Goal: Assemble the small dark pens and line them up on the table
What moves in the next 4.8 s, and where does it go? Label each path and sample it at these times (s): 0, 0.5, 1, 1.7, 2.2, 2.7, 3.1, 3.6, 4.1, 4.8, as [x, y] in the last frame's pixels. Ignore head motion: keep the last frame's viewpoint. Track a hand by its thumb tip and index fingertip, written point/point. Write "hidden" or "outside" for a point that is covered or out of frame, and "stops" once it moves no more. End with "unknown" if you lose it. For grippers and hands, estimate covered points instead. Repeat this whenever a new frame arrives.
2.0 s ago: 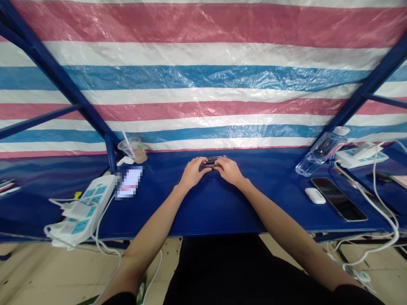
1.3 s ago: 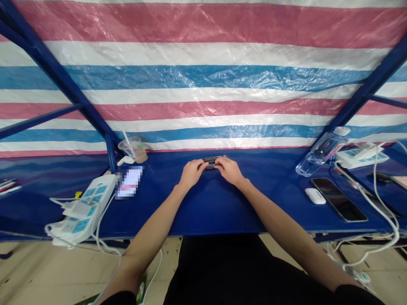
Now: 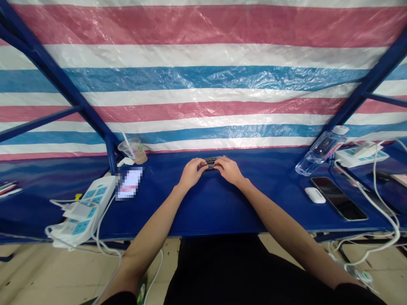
right hand: [215, 166]/[214, 167] [214, 167]/[214, 169] [214, 167]/[214, 168] [231, 145]/[222, 154] [226, 157]/[226, 162] [220, 162]/[219, 163] [222, 160]/[221, 160] [223, 161]/[221, 161] [224, 162]/[224, 159] [226, 163]/[224, 159]

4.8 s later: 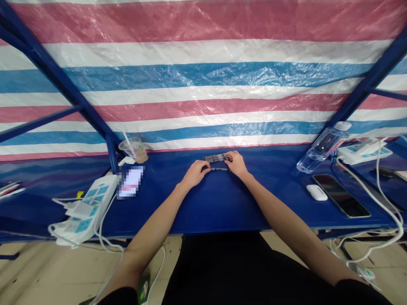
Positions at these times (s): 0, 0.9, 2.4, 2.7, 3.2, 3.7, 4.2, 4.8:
left hand: [210, 169]/[211, 169] [209, 167]/[210, 168] [208, 162]/[207, 162] stops
right hand: [226, 161]/[224, 157] [213, 164]/[214, 164] stops

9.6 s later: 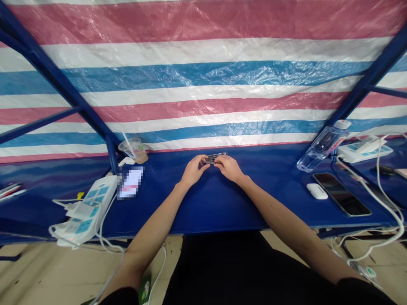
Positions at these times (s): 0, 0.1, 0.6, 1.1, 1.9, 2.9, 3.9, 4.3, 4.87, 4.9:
left hand: [209, 164]/[208, 158] [207, 162]/[208, 161] [208, 164]/[208, 163] [207, 163]/[208, 167] [209, 165]/[210, 168] [206, 163]/[207, 166] [207, 162]/[208, 167] [206, 162]/[208, 165] [202, 163]/[205, 160] [202, 163]/[205, 161]
right hand: [215, 163]/[214, 164] [216, 163]/[215, 163] [215, 164]/[214, 165] [216, 165]/[216, 165] [215, 166]/[215, 167] [212, 164]/[214, 164] [229, 144]/[224, 155] [228, 143]/[223, 155] [219, 161]/[220, 163] [220, 161]/[220, 163]

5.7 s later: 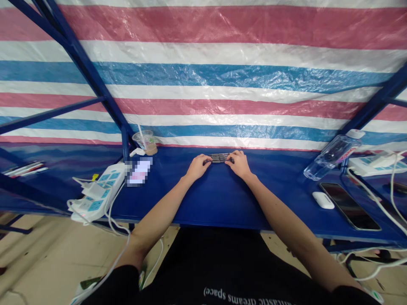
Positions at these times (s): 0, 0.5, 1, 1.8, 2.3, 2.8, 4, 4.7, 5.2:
left hand: [210, 163]/[213, 161] [211, 164]/[214, 164] [211, 164]/[214, 163] [211, 164]/[214, 163] [211, 164]/[214, 163] [211, 165]/[215, 164] [210, 162]/[214, 155] [216, 154]/[220, 154] [215, 155]/[220, 154]
right hand: [226, 161]/[227, 161] [226, 161]/[227, 161] [225, 160]/[227, 159] [227, 159]/[227, 158] [235, 153]/[233, 152] [241, 146]/[236, 145] [226, 160]/[232, 147] [227, 162]/[231, 150] [226, 162]/[230, 150]

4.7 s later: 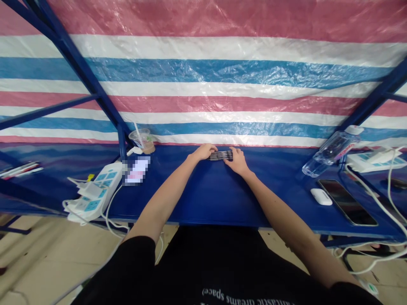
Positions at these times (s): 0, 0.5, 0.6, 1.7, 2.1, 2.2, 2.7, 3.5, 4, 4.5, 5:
left hand: [214, 152]/[218, 152] [213, 153]/[218, 153] [212, 152]/[218, 152] [211, 148]/[213, 147] [211, 155]/[216, 156] [213, 158]/[215, 157] [213, 160]/[213, 163] [214, 160]/[215, 158] stops
right hand: [225, 160]/[229, 148] [225, 160]/[229, 148] [225, 160]/[229, 149] [224, 155]/[229, 146] [217, 160]/[216, 159] [217, 161]/[216, 161] [217, 161]/[216, 165] [218, 160]/[214, 160] stops

